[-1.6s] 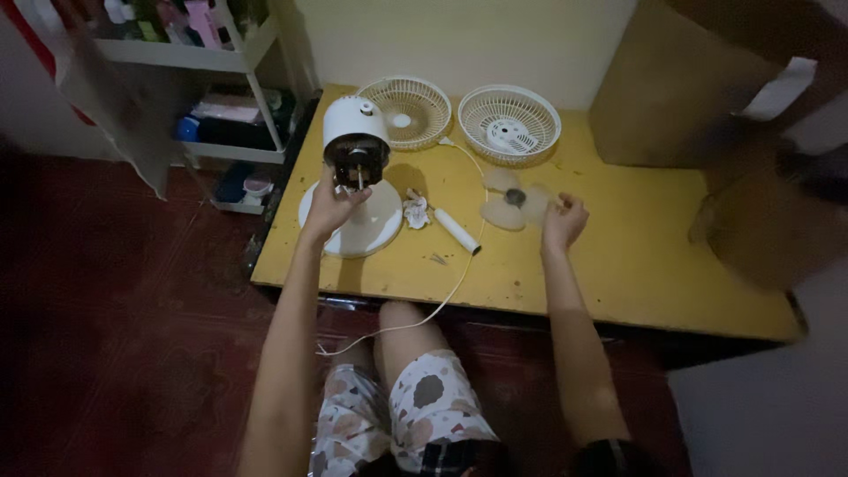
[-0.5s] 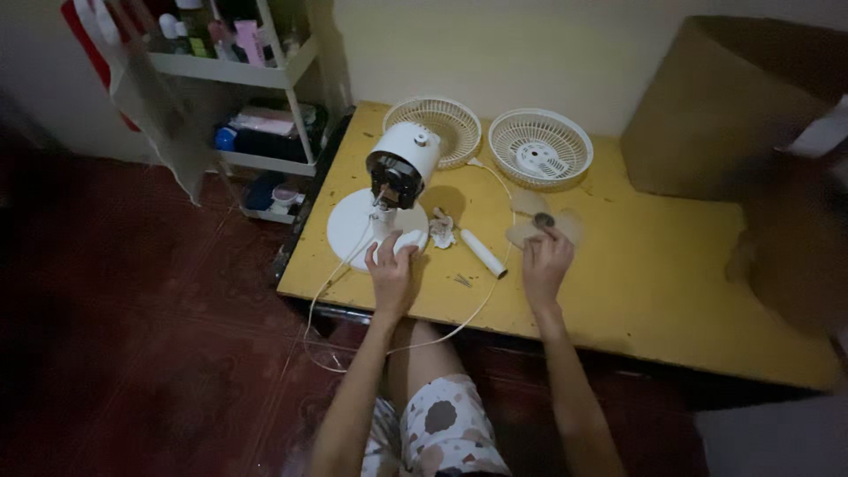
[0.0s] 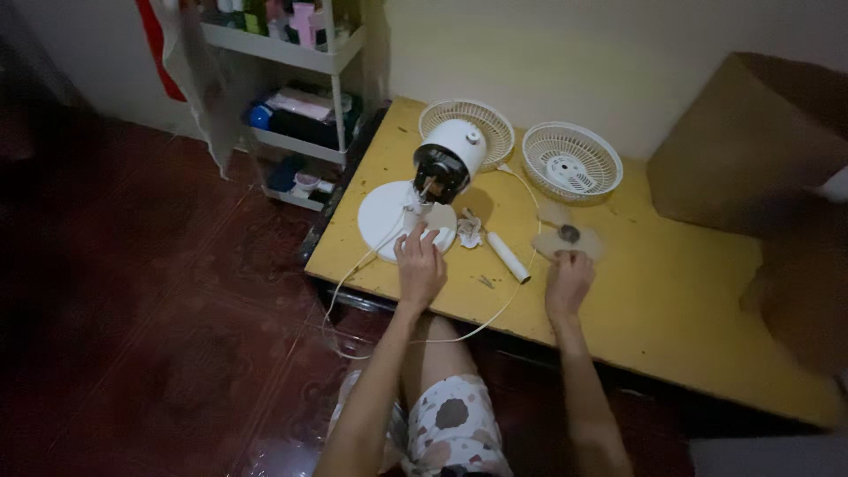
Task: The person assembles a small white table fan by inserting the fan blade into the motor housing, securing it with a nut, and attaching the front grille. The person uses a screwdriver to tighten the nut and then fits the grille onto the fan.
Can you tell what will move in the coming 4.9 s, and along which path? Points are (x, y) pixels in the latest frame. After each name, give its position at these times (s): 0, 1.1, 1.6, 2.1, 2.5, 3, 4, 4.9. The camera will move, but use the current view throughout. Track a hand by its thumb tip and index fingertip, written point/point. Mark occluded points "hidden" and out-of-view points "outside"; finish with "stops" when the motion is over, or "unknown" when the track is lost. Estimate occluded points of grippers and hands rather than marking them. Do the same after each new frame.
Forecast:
left hand: (436, 249)/(433, 230) (381, 225)/(380, 213) (418, 213)/(407, 176) (433, 212)/(410, 174) (436, 216)/(415, 177) (434, 219)/(407, 176) (399, 171)/(411, 163) (424, 220)/(415, 190)
right hand: (558, 262)/(557, 251) (469, 168)/(471, 141) (461, 187)/(481, 143) (463, 192)/(496, 127) (461, 184)/(490, 139) (465, 164)/(467, 139) (472, 212)/(469, 199) (428, 221)/(438, 207)

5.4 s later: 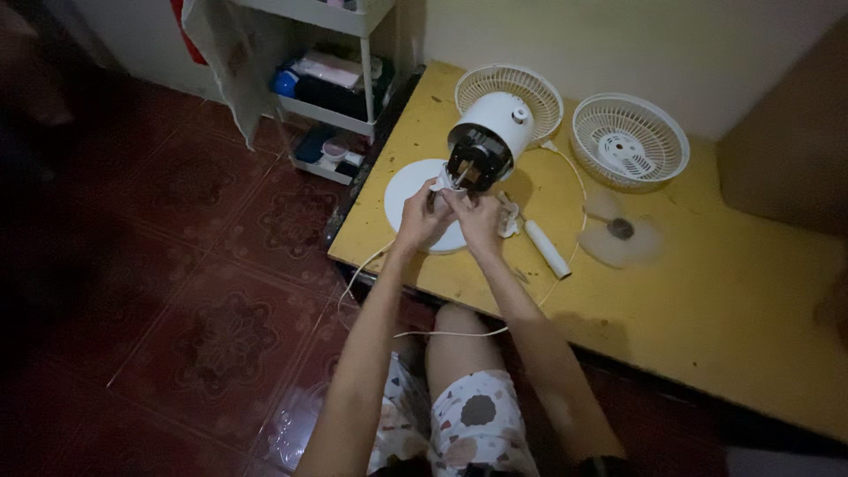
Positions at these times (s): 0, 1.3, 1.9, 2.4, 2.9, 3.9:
left hand: (452, 205)/(441, 179) (460, 207)/(436, 184) (460, 208)/(434, 179) (461, 205)/(435, 177) (460, 203)/(437, 179) (479, 193)/(442, 124)
right hand: (445, 191)/(454, 183) (493, 179)/(496, 157) (513, 164)/(531, 134) (524, 162)/(530, 135) (485, 123)/(477, 113) (538, 118)/(558, 72)

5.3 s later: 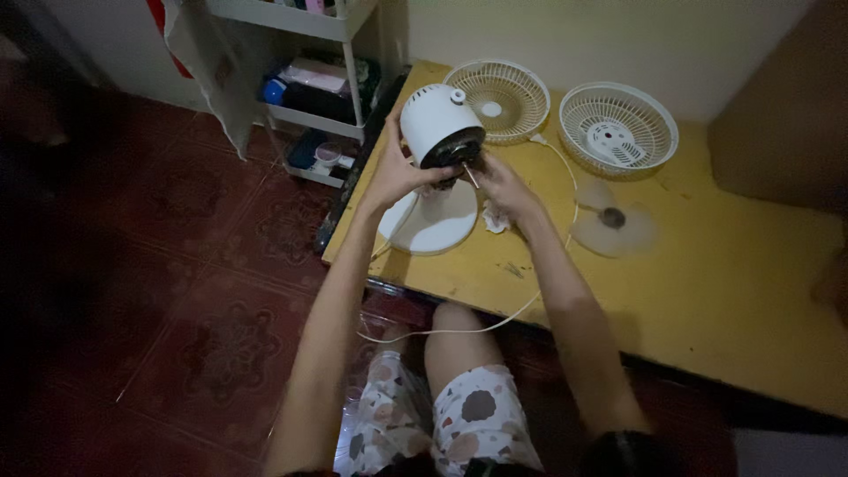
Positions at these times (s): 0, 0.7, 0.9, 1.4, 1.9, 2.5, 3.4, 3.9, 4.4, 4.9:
white-handled screwdriver: (533, 236) (533, 236) (533, 236) (533, 236) (533, 236) (533, 236) (533, 236) (548, 216) (563, 194) (507, 127)
left hand: (452, 175)/(405, 102) (445, 177)/(422, 107) (446, 197)/(423, 111) (455, 201)/(411, 144) (442, 201)/(415, 155) (420, 181)/(418, 148) (444, 193)/(416, 146) (428, 196)/(419, 147) (445, 195)/(420, 157) (462, 190)/(440, 162)
right hand: (466, 170)/(461, 144) (433, 196)/(448, 174) (429, 198)/(474, 159) (429, 190)/(453, 156) (426, 191)/(441, 159) (464, 173)/(466, 146) (447, 195)/(466, 147) (503, 229)/(504, 211) (572, 218)/(580, 199) (527, 140)/(501, 146)

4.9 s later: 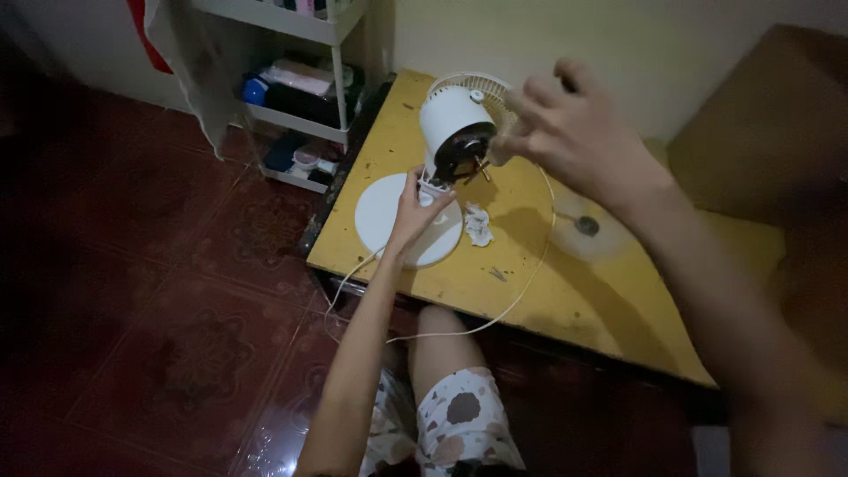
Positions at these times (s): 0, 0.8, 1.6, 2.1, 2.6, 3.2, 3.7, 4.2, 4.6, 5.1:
white-handled screwdriver: (519, 130) (480, 138) (461, 132) (452, 148) (454, 151) (458, 151) (449, 151) (447, 152) (449, 154) (484, 163)
left hand: (454, 195)/(433, 168) (448, 191)/(433, 168) (412, 136)/(442, 144) (413, 140)/(442, 143) (414, 141)/(452, 153) (407, 146)/(436, 142) (418, 151)/(444, 151) (419, 147)/(440, 146) (422, 149)/(435, 140) (430, 152)/(426, 136)
right hand: (528, 145)/(502, 150) (497, 152)/(476, 154) (476, 144)/(483, 141) (486, 147)/(500, 143) (477, 158)/(479, 135) (494, 135)/(498, 136) (494, 150)/(483, 156) (480, 161)/(486, 146) (509, 140)/(474, 135) (544, 157)/(500, 144)

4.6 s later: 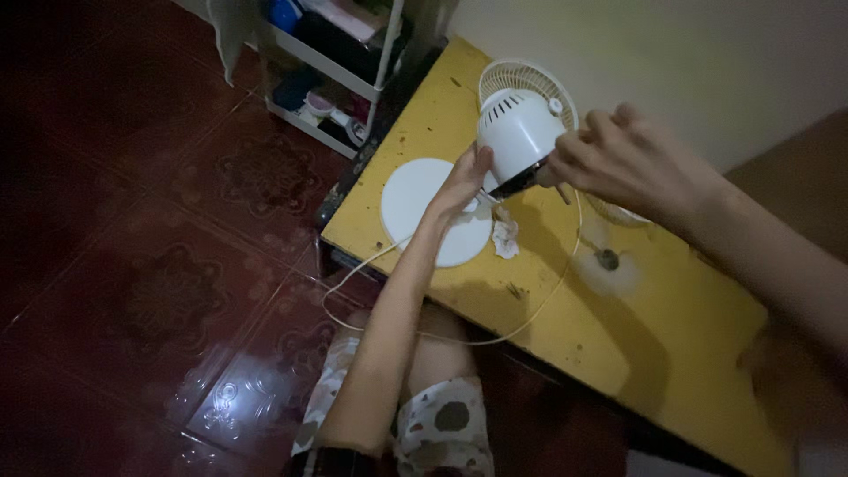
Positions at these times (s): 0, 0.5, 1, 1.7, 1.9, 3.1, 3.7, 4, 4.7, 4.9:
white table fan body with motor housing and round base: (498, 171) (504, 173) (493, 174) (509, 173) (510, 170) (528, 158) (521, 154) (519, 153) (520, 158) (553, 181)
white-handled screwdriver: (549, 175) (575, 191) (585, 194) (586, 192) (582, 189) (606, 183) (576, 136) (578, 132) (579, 123) (587, 116)
left hand: (490, 145)/(499, 135) (497, 151)/(491, 129) (459, 143)/(485, 157) (500, 165)/(487, 129) (500, 160)/(487, 130) (509, 188)/(498, 152) (512, 181)/(504, 146) (511, 181)/(502, 145) (508, 193)/(497, 142) (536, 160)/(516, 90)
right hand: (610, 172)/(571, 155) (636, 198)/(589, 169) (623, 204)/(604, 179) (623, 204)/(599, 179) (624, 195)/(603, 172) (681, 140)/(658, 160) (586, 90)/(586, 119) (589, 80)/(590, 112) (584, 68)/(585, 98) (594, 72)/(584, 87)

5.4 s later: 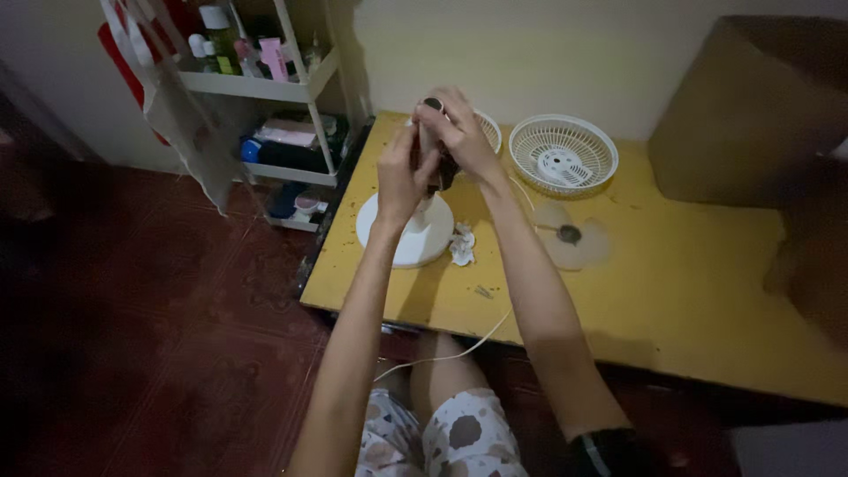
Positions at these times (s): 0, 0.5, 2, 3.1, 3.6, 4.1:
white-handled screwdriver: (429, 135) (424, 133) (475, 260) (468, 266) (473, 278) (473, 278)
left hand: (436, 146)/(423, 130) (429, 152)/(431, 127) (428, 202)/(405, 163) (410, 175)/(399, 151) (421, 188)/(390, 135) (431, 234)/(399, 188)
right hand: (424, 113)/(424, 121) (409, 111)/(424, 114) (497, 230)/(497, 230) (486, 247)/(500, 248) (442, 186)/(451, 151) (443, 201)/(445, 169)

